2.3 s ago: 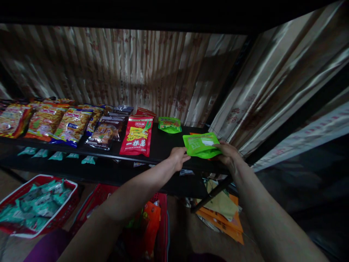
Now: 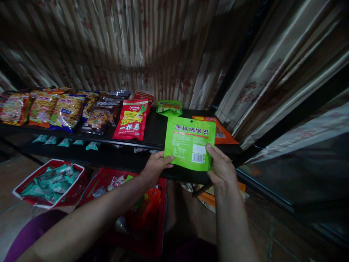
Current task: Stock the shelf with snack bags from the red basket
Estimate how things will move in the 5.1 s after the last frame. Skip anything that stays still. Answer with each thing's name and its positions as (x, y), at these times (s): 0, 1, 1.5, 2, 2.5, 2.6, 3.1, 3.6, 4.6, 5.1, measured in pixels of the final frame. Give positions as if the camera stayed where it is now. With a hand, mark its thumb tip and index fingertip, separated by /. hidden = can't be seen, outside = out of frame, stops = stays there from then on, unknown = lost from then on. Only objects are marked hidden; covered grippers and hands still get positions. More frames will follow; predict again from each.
green rice cracker pouch: (189, 143) (178, 129) (178, 129) (179, 129) (184, 127) (186, 126) (174, 131) (165, 135) (170, 137) (174, 136)
left hand: (178, 161)/(177, 160) (156, 122)/(157, 121) (155, 124)/(156, 121) (156, 122)/(158, 122) (163, 126)/(164, 124) (171, 129)/(168, 122) (162, 122)/(171, 122) (150, 126)/(158, 127) (151, 124)/(160, 126) (158, 137)/(162, 135)
right hand: (207, 149)/(207, 148) (201, 154)/(199, 151) (195, 155)/(197, 147) (190, 153)/(189, 147) (186, 153)/(190, 147) (186, 152)/(191, 146) (182, 156)/(192, 141) (194, 159)/(204, 141) (191, 151)/(189, 148) (193, 149)/(191, 147)

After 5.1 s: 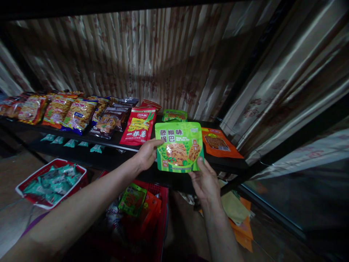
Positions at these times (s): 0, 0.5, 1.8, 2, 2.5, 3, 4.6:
green rice cracker pouch: (179, 147) (178, 147) (186, 150) (189, 149) (185, 143) (186, 141) (176, 123)
left hand: (165, 147)/(168, 145) (165, 149)/(167, 145) (166, 156)/(170, 157) (170, 168)/(174, 169) (168, 162)/(174, 164) (169, 160)/(174, 161) (171, 138)/(171, 131)
right hand: (199, 162)/(196, 159) (198, 162)/(196, 160) (206, 164)/(207, 163) (208, 163)/(210, 164) (203, 163)/(203, 159) (200, 165)/(200, 162) (187, 135)/(188, 134)

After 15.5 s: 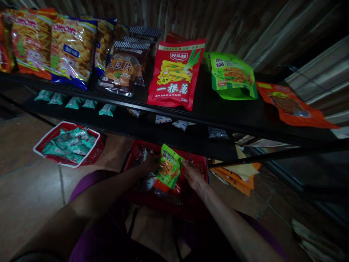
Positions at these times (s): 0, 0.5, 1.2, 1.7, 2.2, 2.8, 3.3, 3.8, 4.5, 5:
green rice cracker pouch: (169, 167) (170, 165) (173, 163) (176, 162) (180, 159) (175, 147) (179, 148) (179, 146) (183, 154) (176, 169)
left hand: (160, 172)/(162, 168) (163, 155)/(164, 158) (162, 150)/(165, 155) (164, 146)/(166, 153) (167, 162)/(166, 165) (164, 151)/(165, 154) (170, 163)/(170, 162) (168, 163)/(168, 161) (169, 171)/(169, 168) (173, 158)/(169, 160)
right hand: (183, 167)/(183, 167) (181, 163)/(182, 162) (186, 162)/(183, 162) (190, 157)/(188, 157) (194, 157)/(193, 156) (188, 165)/(187, 163) (191, 165)/(190, 164) (190, 165)/(189, 163) (197, 159)/(196, 159) (184, 166)/(181, 168)

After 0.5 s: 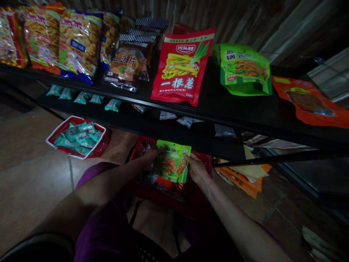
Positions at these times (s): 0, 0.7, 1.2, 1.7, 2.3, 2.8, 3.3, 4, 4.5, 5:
green rice cracker pouch: (173, 162) (176, 160) (179, 158) (183, 156) (178, 144) (182, 145) (182, 143) (186, 151) (178, 165) (174, 161)
left hand: (166, 151)/(167, 155) (165, 146)/(168, 152) (167, 142)/(169, 149) (170, 158)/(169, 162) (167, 147)/(168, 150) (172, 159)/(172, 158) (170, 159)/(170, 157) (171, 167)/(171, 164) (176, 154)/(171, 156) (176, 149)/(167, 155)
right hand: (184, 160)/(185, 159) (189, 159)/(186, 159) (194, 155)/(192, 155) (198, 154)/(197, 154) (190, 162)/(190, 160) (194, 163)/(193, 161) (193, 162)/(192, 160) (200, 157)/(199, 156) (186, 163)/(183, 164) (188, 169)/(183, 170)

